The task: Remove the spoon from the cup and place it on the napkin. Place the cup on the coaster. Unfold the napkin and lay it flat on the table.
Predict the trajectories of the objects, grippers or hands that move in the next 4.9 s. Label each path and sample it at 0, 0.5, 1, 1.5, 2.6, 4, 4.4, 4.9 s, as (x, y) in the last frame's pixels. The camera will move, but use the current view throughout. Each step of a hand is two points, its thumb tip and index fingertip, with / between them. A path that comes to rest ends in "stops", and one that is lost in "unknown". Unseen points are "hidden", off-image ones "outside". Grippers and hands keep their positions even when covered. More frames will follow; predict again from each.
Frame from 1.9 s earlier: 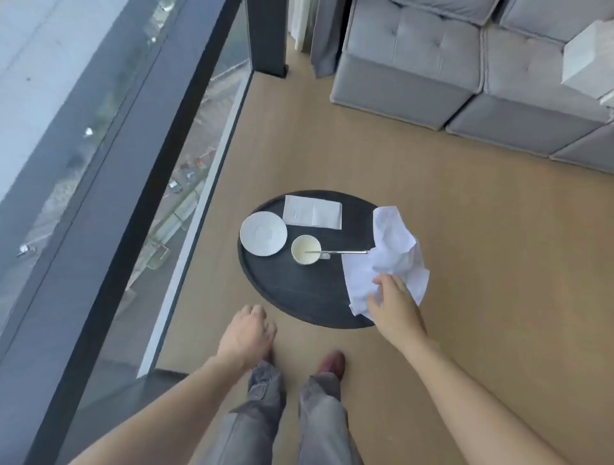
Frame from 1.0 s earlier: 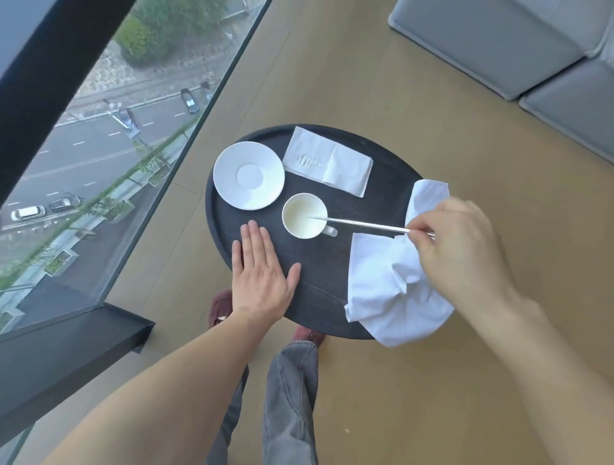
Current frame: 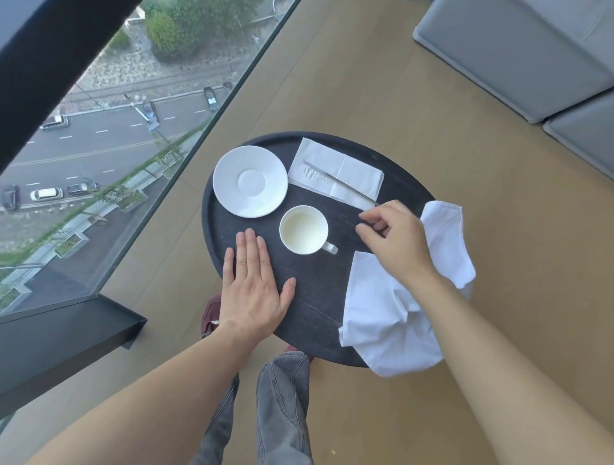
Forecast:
white cup: (304, 230) (304, 230) (289, 189) (249, 169) (252, 174) stops
white cloth napkin: (406, 292) (406, 292) (406, 292) (406, 292) (415, 289) (452, 317) outside (576, 342)
left hand: (288, 274)/(254, 237) (289, 274)/(255, 237) (290, 274)/(256, 239) (289, 276)/(256, 239) (307, 276)/(302, 248) (326, 220)/(344, 225) (439, 112)/(464, 155) (343, 206)/(345, 232)
right hand: (362, 228)/(360, 220) (326, 248)/(325, 245) (317, 210)/(316, 215) (277, 186)/(277, 197) (384, 265)/(387, 255) outside outside outside

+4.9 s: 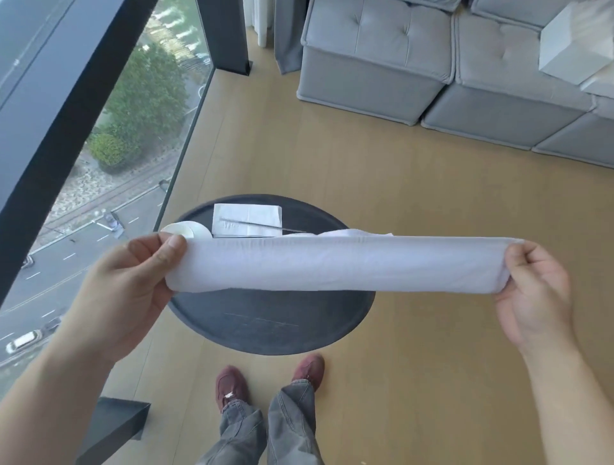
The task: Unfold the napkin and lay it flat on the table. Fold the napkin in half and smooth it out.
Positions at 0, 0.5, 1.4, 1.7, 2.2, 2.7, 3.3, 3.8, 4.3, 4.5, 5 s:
white cloth napkin: (343, 263) (292, 312) (296, 306) (297, 306) (297, 305) (298, 304) (304, 295) (303, 296) (313, 287) (317, 283) (304, 280)
left hand: (174, 240)/(198, 252) (196, 313)/(204, 326) (208, 270)/(210, 274) (205, 274)/(207, 275) (205, 276)/(205, 276) (215, 288)/(207, 290) (218, 270)/(219, 269) (218, 273)/(205, 268) (294, 303)/(290, 276) (299, 300)/(298, 269) (328, 305)/(318, 272)
right hand: (511, 247)/(504, 244) (414, 309)/(405, 310) (375, 268)/(374, 270) (372, 269)/(374, 277) (372, 265)/(375, 269) (375, 275)/(376, 279) (381, 266)/(382, 271) (378, 284)/(374, 291) (393, 282)/(397, 292) (396, 278)/(398, 286) (338, 268)/(334, 274)

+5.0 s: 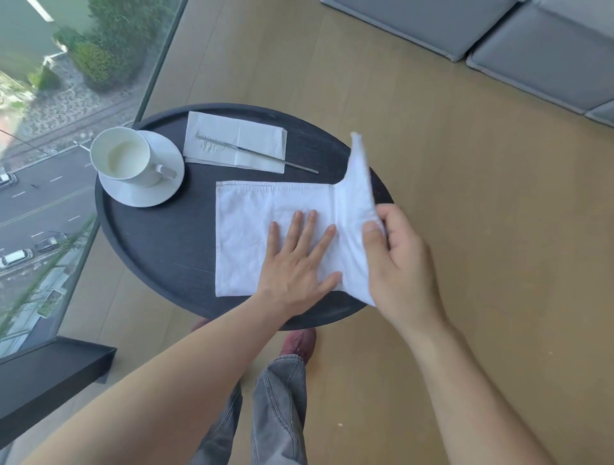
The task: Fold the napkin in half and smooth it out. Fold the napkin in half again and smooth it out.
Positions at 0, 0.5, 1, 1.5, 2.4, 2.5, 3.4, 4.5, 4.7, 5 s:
white cloth napkin: (312, 235) (277, 239) (275, 243) (273, 240) (269, 239) (269, 238) (317, 186) (273, 252) stops
left hand: (337, 270)/(328, 226) (219, 263)/(214, 228) (209, 250)/(219, 226) (217, 217)/(215, 229) (245, 214)/(233, 187) (247, 213)/(220, 176) (256, 160)/(260, 156) (227, 229)/(210, 241) (224, 232)/(197, 213) (272, 262)/(269, 231)
right hand: (372, 224)/(363, 233) (249, 239)/(249, 227) (231, 256)/(237, 230) (302, 248)/(311, 219) (318, 216)/(325, 218) (319, 220)/(321, 218) (387, 188)/(377, 173) (334, 243)/(334, 258) (323, 256)/(336, 242) (289, 262)/(296, 227)

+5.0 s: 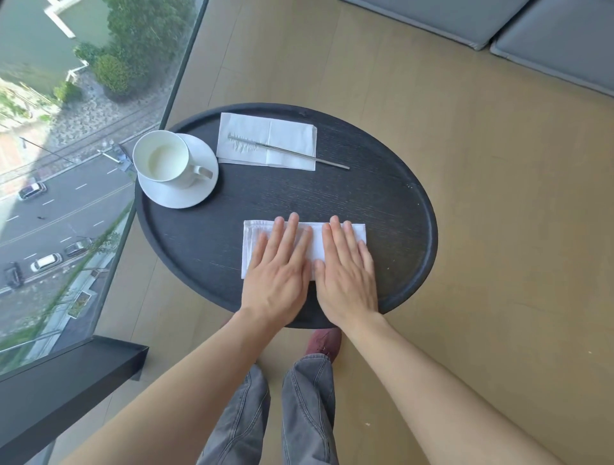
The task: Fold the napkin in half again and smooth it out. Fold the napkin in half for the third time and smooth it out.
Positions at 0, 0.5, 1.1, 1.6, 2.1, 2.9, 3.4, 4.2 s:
white cloth napkin: (304, 251) (306, 252) (321, 243) (299, 243) (297, 242) (290, 242) (262, 201) (257, 196)
left hand: (307, 260)/(302, 229) (304, 263)/(297, 225) (315, 252)/(316, 214) (262, 259)/(260, 228) (277, 245)/(254, 231) (273, 241)/(267, 243) (240, 209)/(231, 177) (256, 217)/(246, 179)
right hand: (323, 260)/(330, 225) (343, 262)/(372, 243) (361, 248)/(359, 255) (271, 244)/(289, 219) (323, 248)/(339, 235) (313, 247)/(313, 239) (281, 205)/(289, 198) (271, 223)/(281, 188)

